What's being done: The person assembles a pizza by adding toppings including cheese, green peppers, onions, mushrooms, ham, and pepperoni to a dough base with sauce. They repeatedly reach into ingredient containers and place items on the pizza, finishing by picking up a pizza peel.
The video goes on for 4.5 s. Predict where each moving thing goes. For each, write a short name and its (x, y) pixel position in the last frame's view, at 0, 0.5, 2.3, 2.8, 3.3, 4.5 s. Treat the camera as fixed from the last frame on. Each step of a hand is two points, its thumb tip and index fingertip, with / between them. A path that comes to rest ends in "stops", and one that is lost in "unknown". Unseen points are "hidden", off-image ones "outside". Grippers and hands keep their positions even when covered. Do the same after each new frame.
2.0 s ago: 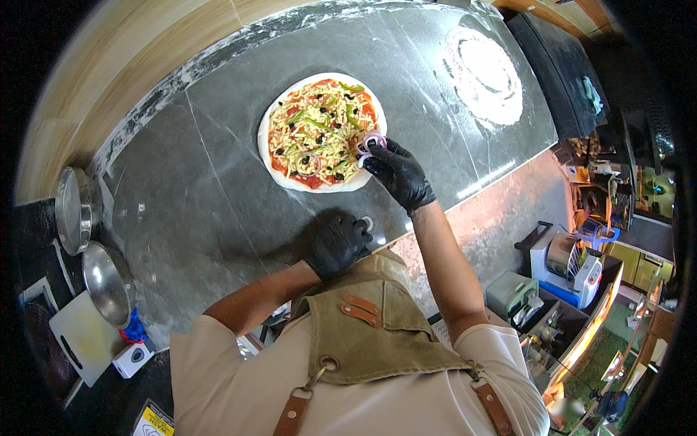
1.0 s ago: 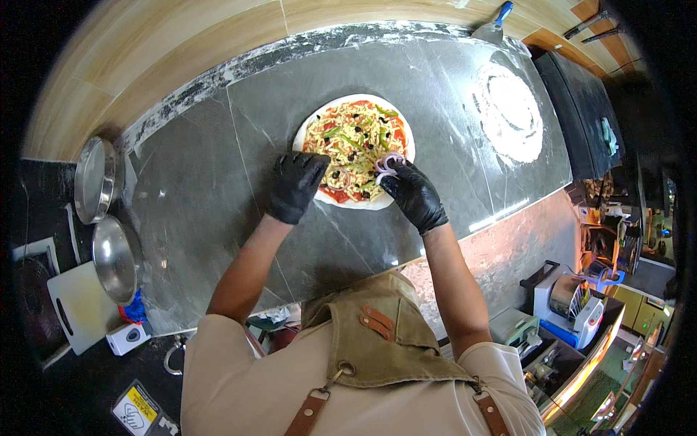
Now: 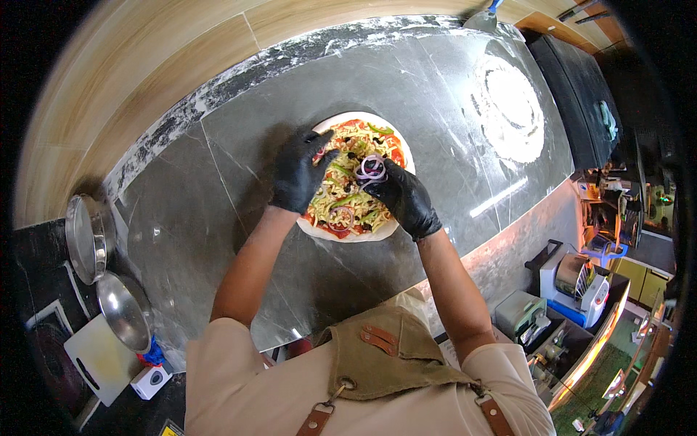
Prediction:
bunch of red onion rings: (370, 170) (385, 175) (378, 219) (383, 205) (383, 213) hidden
left hand: (339, 158)/(335, 141) (356, 150)/(356, 142) (378, 195)/(374, 181) (349, 175)/(348, 165) (362, 208)/(371, 199) (344, 222)/(347, 210)
right hand: (390, 165)/(373, 162) (394, 178)/(386, 170) (390, 221)/(383, 212) (394, 200)/(388, 193) (396, 208)/(385, 198) (400, 196)/(386, 181)

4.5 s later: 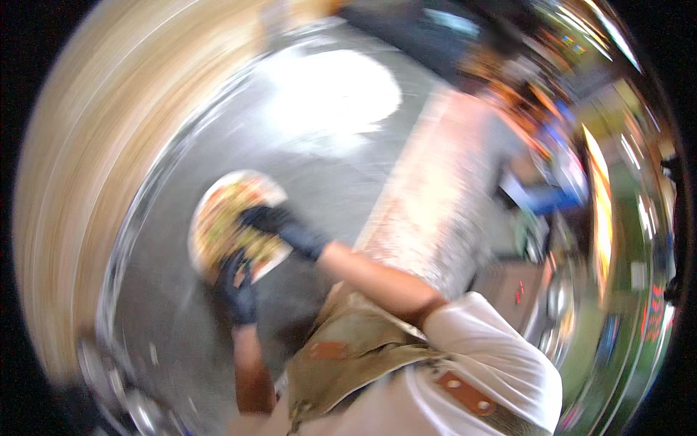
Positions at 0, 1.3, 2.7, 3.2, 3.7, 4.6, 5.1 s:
handful of mushroom slices: hidden hidden (519, 383) (504, 345) (353, 276) (246, 209) (267, 211)
left hand: (246, 265)/(243, 255) (488, 338)/(486, 334) (485, 358)/(487, 353) (468, 347)/(468, 336) (346, 285)/(341, 275) (221, 231)/(207, 218) (241, 213)/(236, 203)
right hand: (256, 221)/(246, 217) (511, 363)/(508, 363) (521, 382)/(521, 380) (505, 350)/(505, 343) (354, 285)/(351, 271) (254, 215)/(252, 208) (273, 207)/(269, 204)

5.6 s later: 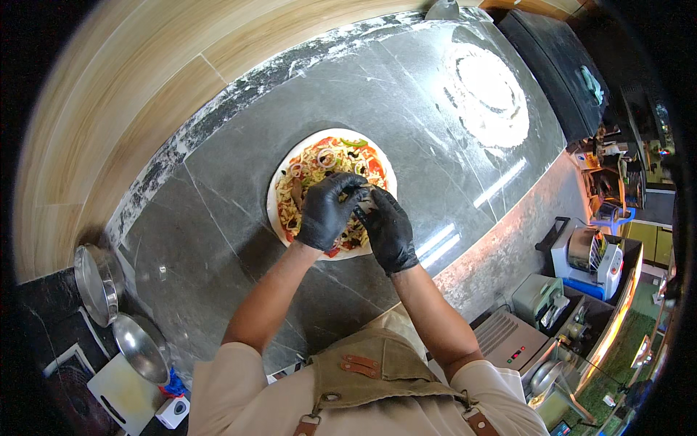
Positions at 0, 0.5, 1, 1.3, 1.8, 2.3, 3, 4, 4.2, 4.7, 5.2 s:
handful of mushroom slices: (365, 199) (367, 206) (347, 219) (361, 214) (359, 218) (364, 212) (369, 210) (370, 184) (373, 185) hidden hidden
left hand: (363, 191)/(362, 181) (343, 165)/(335, 143) (328, 235)/(328, 226) (314, 235)/(305, 218) (347, 224)/(348, 212) (356, 223)/(354, 214) (353, 221)/(346, 204) (357, 242)/(350, 236) (347, 243)/(339, 231) (326, 232)/(321, 224) (325, 224)/(322, 199)
right hand: (374, 200)/(369, 189) (378, 207)/(367, 197) (358, 215)/(351, 206) (363, 224)/(360, 208) (367, 215)/(360, 210) (366, 213)/(364, 202) (380, 205)/(373, 198) (376, 192)/(373, 180) (380, 190)/(377, 177) (320, 154)/(317, 143) (356, 215)/(350, 198)

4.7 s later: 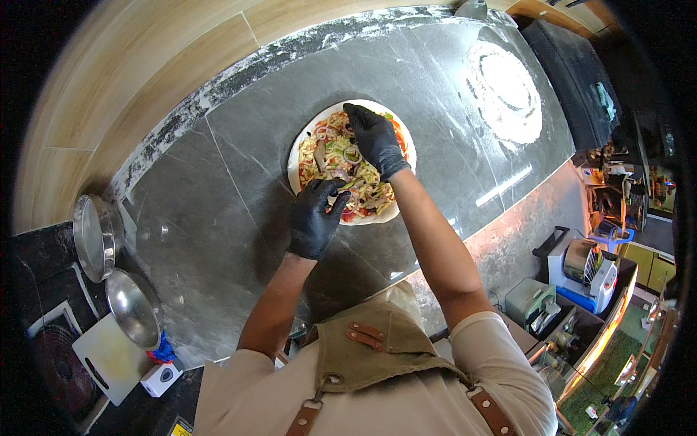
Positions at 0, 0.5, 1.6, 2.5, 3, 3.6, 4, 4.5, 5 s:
brown cooked meat topping: hidden hidden hidden hidden hidden (467, 427) (477, 364) (406, 192) (350, 171)
left hand: (346, 194)/(342, 187) (346, 186)/(346, 163) (457, 383)/(460, 376) (451, 398)/(453, 394) (452, 400)/(454, 395) (468, 423)/(474, 422) (470, 362)/(479, 359) (319, 174)/(315, 159) (341, 179)/(344, 161)
right hand: (347, 120)/(345, 110) (378, 181)/(373, 165) (429, 425)/(429, 424) (431, 416)/(429, 413) (433, 426)/(433, 425) (467, 425)/(467, 424) (473, 364)/(474, 359) (411, 199)/(402, 186) (357, 167)/(348, 169)

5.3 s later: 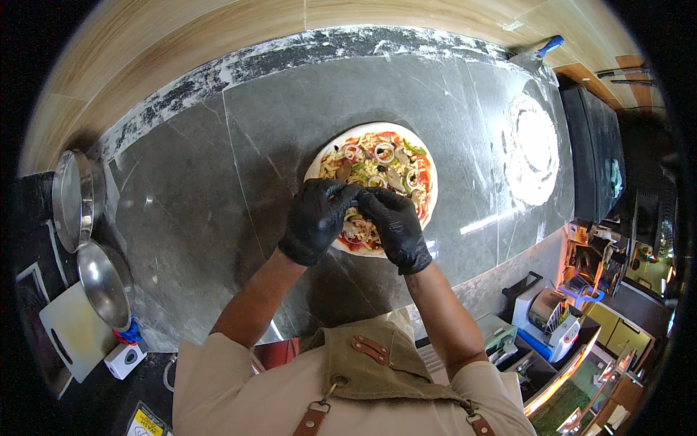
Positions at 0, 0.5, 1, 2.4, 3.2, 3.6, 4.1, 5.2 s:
brown cooked meat topping: (357, 199) (376, 175) (378, 191) hidden (387, 211) (380, 225) (387, 209) (383, 239)
left hand: (342, 206)/(358, 189) (334, 176)/(343, 161) (356, 197)/(380, 180) (356, 152)/(363, 147) (379, 209)/(386, 195) (364, 228)/(379, 215) (372, 208)/(386, 199) (376, 246)/(384, 230)
right hand: (364, 198)/(356, 196) (374, 179)/(374, 175) (378, 196)/(372, 189) (396, 146)/(399, 138) (398, 209)/(387, 190) (384, 226)/(374, 223) (391, 208)/(389, 206) (392, 235)/(380, 233)

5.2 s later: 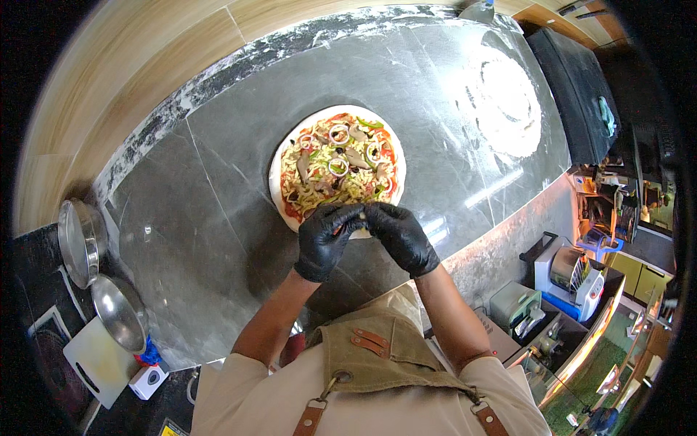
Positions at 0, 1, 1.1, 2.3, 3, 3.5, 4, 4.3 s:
brown cooked meat topping: (363, 216) (346, 215) (346, 216) hidden (376, 207) (378, 203) hidden hidden
left hand: (357, 223)/(359, 206) (322, 223)/(323, 210) (318, 217)/(319, 203) (350, 227)/(360, 214) (358, 210)/(368, 194) (367, 214)/(373, 202) (365, 203)/(374, 191) (432, 287)/(440, 286)
right hand: (371, 210)/(361, 211) (352, 229)/(352, 219) (350, 228)/(350, 216) (367, 226)/(362, 218) (383, 214)/(379, 204) (386, 205)/(386, 198) (402, 182)/(401, 167) (481, 284)/(486, 278)

